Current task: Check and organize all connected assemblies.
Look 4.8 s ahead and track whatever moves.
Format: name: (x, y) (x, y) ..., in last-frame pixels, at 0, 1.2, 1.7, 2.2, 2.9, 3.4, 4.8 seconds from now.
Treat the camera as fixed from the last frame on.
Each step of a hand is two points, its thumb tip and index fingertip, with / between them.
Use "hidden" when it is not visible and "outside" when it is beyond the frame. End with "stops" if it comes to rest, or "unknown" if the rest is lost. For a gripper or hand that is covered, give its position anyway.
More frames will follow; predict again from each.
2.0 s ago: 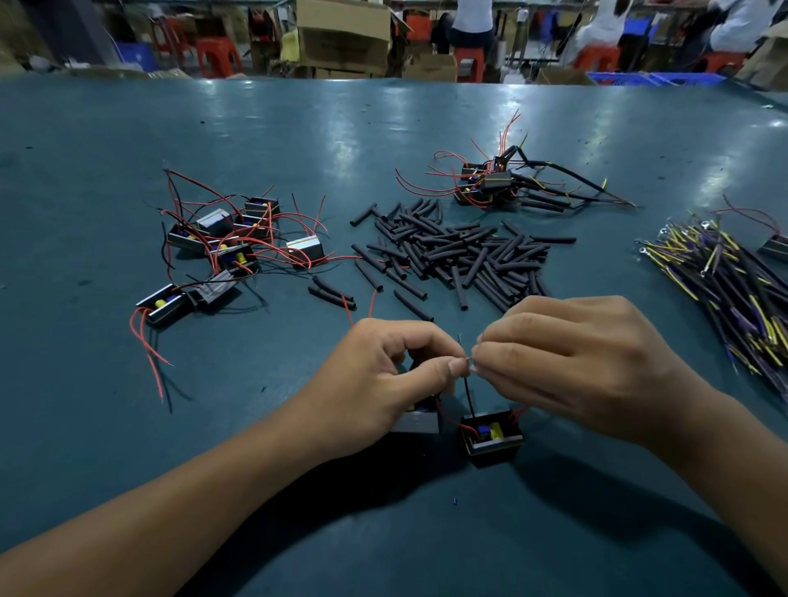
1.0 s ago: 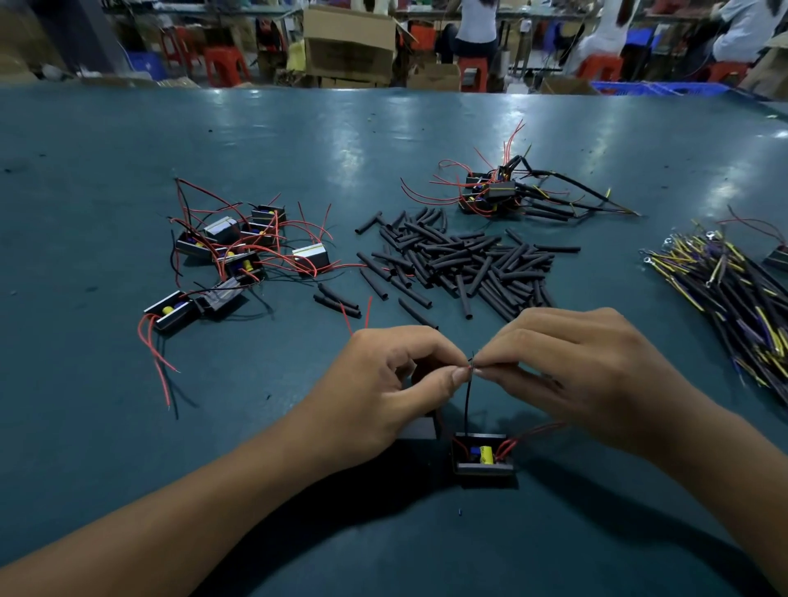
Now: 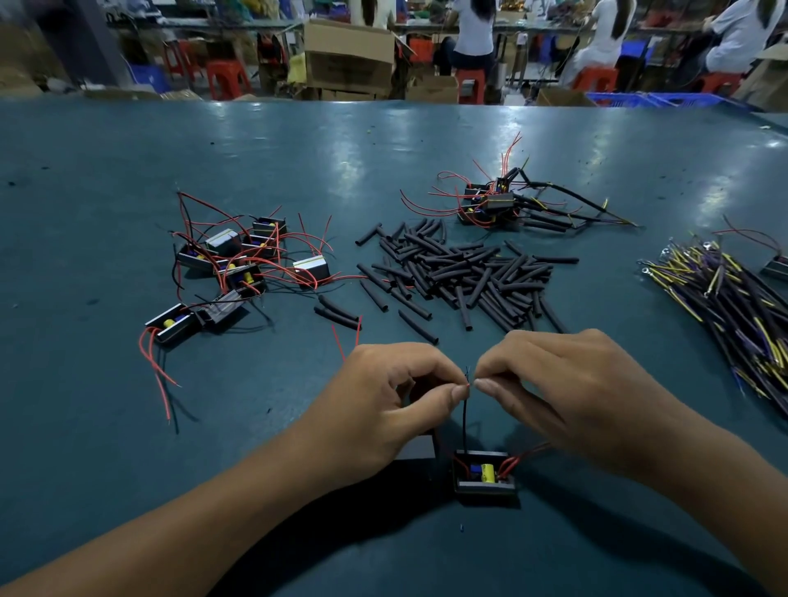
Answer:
black module with red wires: (485, 475) (480, 467) (478, 464) (477, 474) (480, 460) (452, 465) (431, 462)
black module with red wires: (417, 446) (413, 424) (410, 421) (395, 434) (410, 430) (398, 433) hidden
black heat-shrink tube: hidden hidden (443, 383) (436, 402) (444, 401) (449, 400) (453, 406)
left hand: (463, 384)/(464, 394) (450, 355)/(451, 376) (444, 364)/(449, 361) (453, 381)/(443, 383) (452, 361)/(446, 375) (458, 375)/(465, 391) (456, 370)/(455, 382)
right hand: (477, 374)/(485, 378) (467, 261)/(467, 256) (446, 271)/(471, 277) (500, 286)/(484, 291) (465, 359)/(464, 367) (482, 350)/(474, 354) (468, 370)/(487, 386)

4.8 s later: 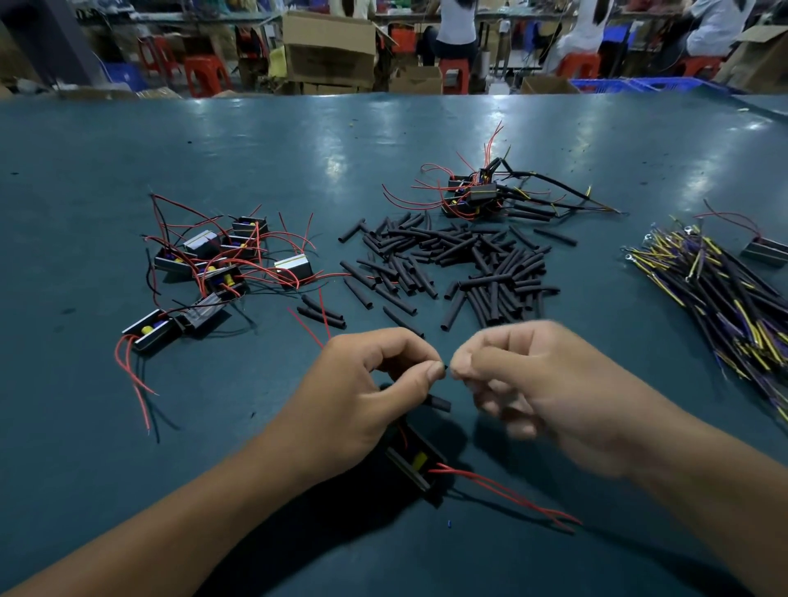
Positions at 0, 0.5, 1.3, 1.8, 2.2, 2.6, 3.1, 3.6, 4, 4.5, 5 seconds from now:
black module with red wires: (416, 460) (417, 473) (417, 449) (416, 449) (416, 451) (416, 453) (438, 446) (454, 445) (454, 445) (452, 418) (452, 418)
black heat-shrink tube: hidden hidden (468, 333) (455, 342) (455, 339) (441, 348) (433, 353) (413, 381) (428, 375) (417, 353) (419, 348)
black heat-shrink tube: (437, 402) (434, 405) (426, 380) (428, 379) (428, 380) (430, 382) (413, 405) (418, 388) (422, 375) (426, 359) (427, 354)
left hand: (439, 367)/(439, 378) (443, 373)/(441, 389) (429, 351)/(433, 365) (429, 349)/(430, 365) (427, 348)/(429, 363) (428, 348)/(430, 362) (425, 367)/(411, 354) (421, 414)/(411, 373) (421, 402)/(403, 393) (429, 395)/(410, 372) (428, 384)/(403, 339)
right hand: (451, 366)/(470, 382) (451, 346)/(460, 354) (473, 324)/(471, 325) (461, 321)/(460, 332) (459, 319)/(462, 331) (447, 329)/(450, 345) (447, 343)/(439, 343) (425, 374)/(428, 370) (420, 393)/(421, 383) (674, 292)/(709, 287) (671, 264)/(692, 260)

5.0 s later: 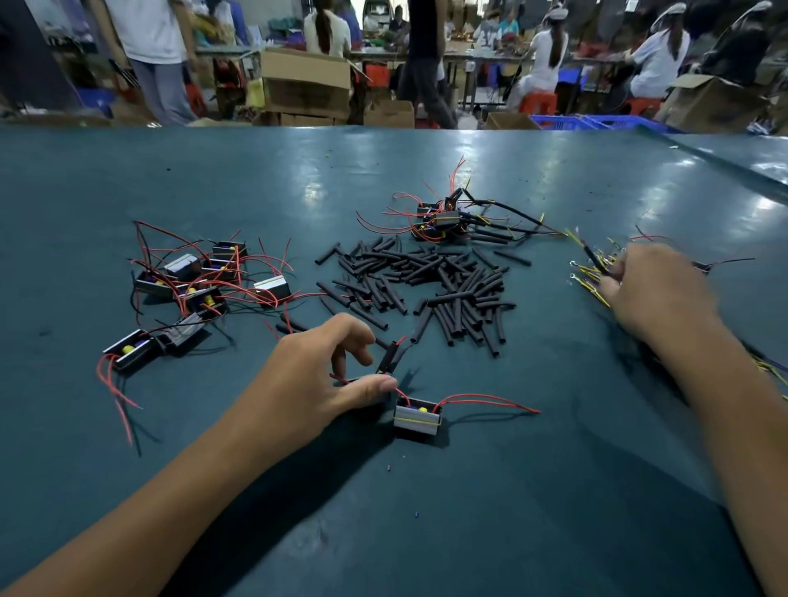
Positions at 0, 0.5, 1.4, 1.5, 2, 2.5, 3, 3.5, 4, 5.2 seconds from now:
black cable with yellow and purple wires: (596, 260) (488, 276) (464, 303) (467, 311) (462, 373) (446, 356) (454, 357) (445, 354) (443, 357) (473, 335)
left hand: (396, 387)/(374, 349) (396, 345)/(398, 337) (406, 350)/(427, 369) (402, 346)/(420, 354) (387, 323)/(384, 331) (378, 322)/(391, 349) (411, 361)/(413, 377) (390, 336)/(412, 369) (407, 349)/(401, 349) (374, 356)/(379, 350)
right hand: (607, 280)/(623, 276) (492, 254)/(485, 259) (467, 284)/(454, 290) (460, 293)/(449, 299) (432, 359)/(428, 373) (423, 344)/(422, 348) (432, 334)/(427, 332) (417, 359)/(417, 345) (422, 346)/(423, 352) (451, 331)/(451, 338)

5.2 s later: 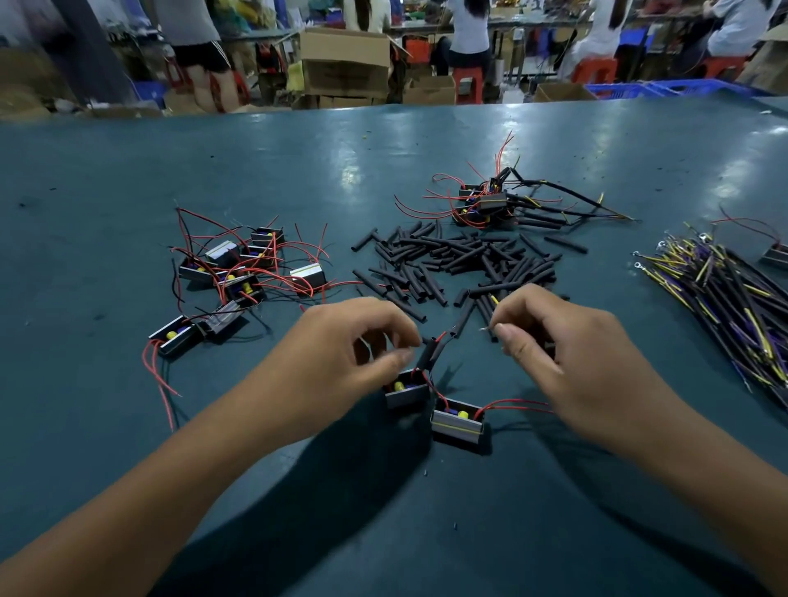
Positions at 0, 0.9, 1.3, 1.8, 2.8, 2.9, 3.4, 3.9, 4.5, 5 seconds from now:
black module with red wires: (458, 421) (455, 438) (454, 440) (451, 437) (451, 441) (452, 442) (454, 445) (454, 443) (455, 446) (461, 450)
black module with red wires: (406, 389) (390, 417) (393, 419) (397, 418) (399, 420) (401, 422) (401, 425) (400, 424) hidden hidden
black cable with yellow and purple wires: (523, 335) (518, 355) (509, 359) (485, 371) (452, 375) (453, 374) (459, 368) (460, 369) (444, 378) (446, 376)
black heat-shrink tube: (426, 353) (417, 362) (418, 361) (419, 360) (422, 376) (424, 376) hidden hidden hidden hidden
black heat-shrink tube: (435, 354) (412, 391) (412, 397) (416, 382) hidden hidden (423, 379) (422, 379) hidden hidden
left hand: (412, 354)/(417, 348) (423, 378)/(413, 385) (417, 385)/(427, 379) (412, 395)/(416, 385) (426, 387)/(426, 383) (427, 389)/(427, 388) (427, 389)/(424, 389) (424, 391)/(422, 388) (429, 393)/(432, 388) (436, 398)/(442, 392)
right hand: (497, 330)/(498, 338) (477, 349)/(474, 333) (476, 349)/(471, 335) (453, 363)/(452, 359) (430, 366)/(433, 369) (430, 366)/(433, 367) (437, 375)/(436, 361) (442, 358)/(445, 370) (429, 370)/(432, 373) (426, 376)/(429, 373)

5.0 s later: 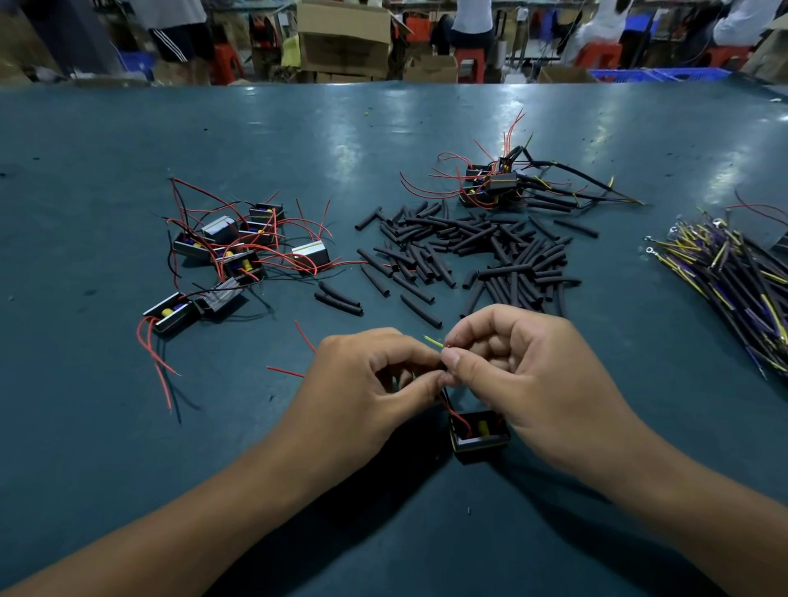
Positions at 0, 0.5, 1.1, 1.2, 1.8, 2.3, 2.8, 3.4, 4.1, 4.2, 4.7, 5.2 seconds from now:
black module with red wires: hidden (428, 400) (424, 405) (423, 406) (414, 401) (416, 405) (416, 404) (411, 431) (419, 407) stops
black cable with yellow and purple wires: (462, 357) (484, 368) (482, 371) (482, 371) (481, 374) (487, 374) (493, 374) stops
left hand: (450, 380)/(457, 373) (460, 334)/(435, 356) (451, 339)/(428, 364) (440, 345)/(422, 380) (408, 328)/(427, 339) (436, 363)/(424, 361) (441, 367)/(439, 358) (441, 361)/(423, 358) (437, 358)/(431, 366) (435, 361)/(434, 360) (447, 358)/(439, 361) (418, 308)/(419, 334)
right hand: (440, 357)/(445, 354) (451, 364)/(445, 369) (445, 372)/(443, 371) (443, 373)/(442, 370) (434, 377)/(438, 380) (439, 377)/(440, 380) (446, 376)/(447, 380) (446, 382)/(442, 388) (445, 370)/(449, 373) (447, 375)/(448, 378) (449, 376)/(448, 380) (443, 368)/(454, 373)

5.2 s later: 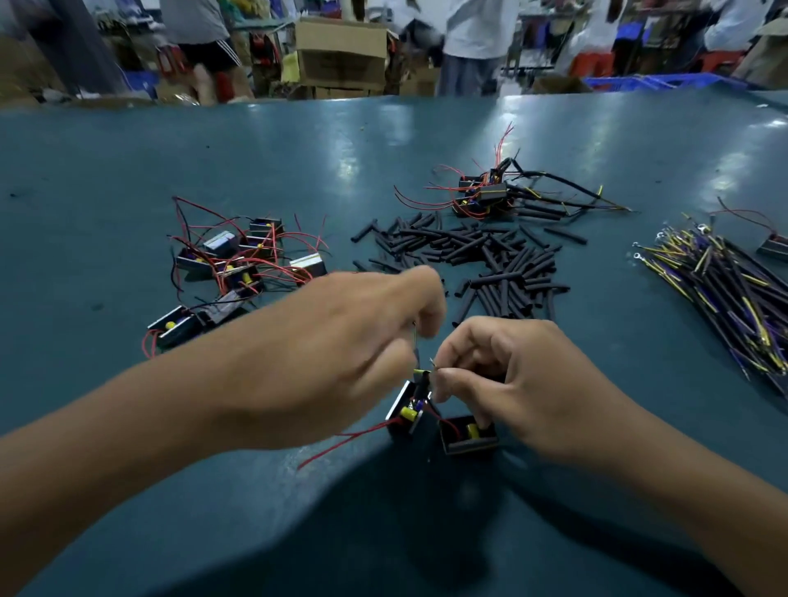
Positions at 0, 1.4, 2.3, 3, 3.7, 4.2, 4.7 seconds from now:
black module with red wires: (409, 409) (418, 407) (421, 402) stops
black cable with yellow and purple wires: (480, 375) hidden (486, 376) (506, 390) (486, 365) (486, 367) (480, 362)
left hand: (406, 317)/(409, 341) (444, 350)/(427, 354) (399, 324)/(416, 331) (435, 352)/(432, 341) (450, 348)/(461, 339) (449, 348)/(457, 340) (448, 345)/(453, 343)
right hand: (433, 374)/(442, 378) (439, 366)/(444, 370) (465, 347)/(456, 332) (465, 356)/(470, 366) (462, 337)/(464, 346) (464, 338)/(464, 351) (462, 334)/(459, 340)

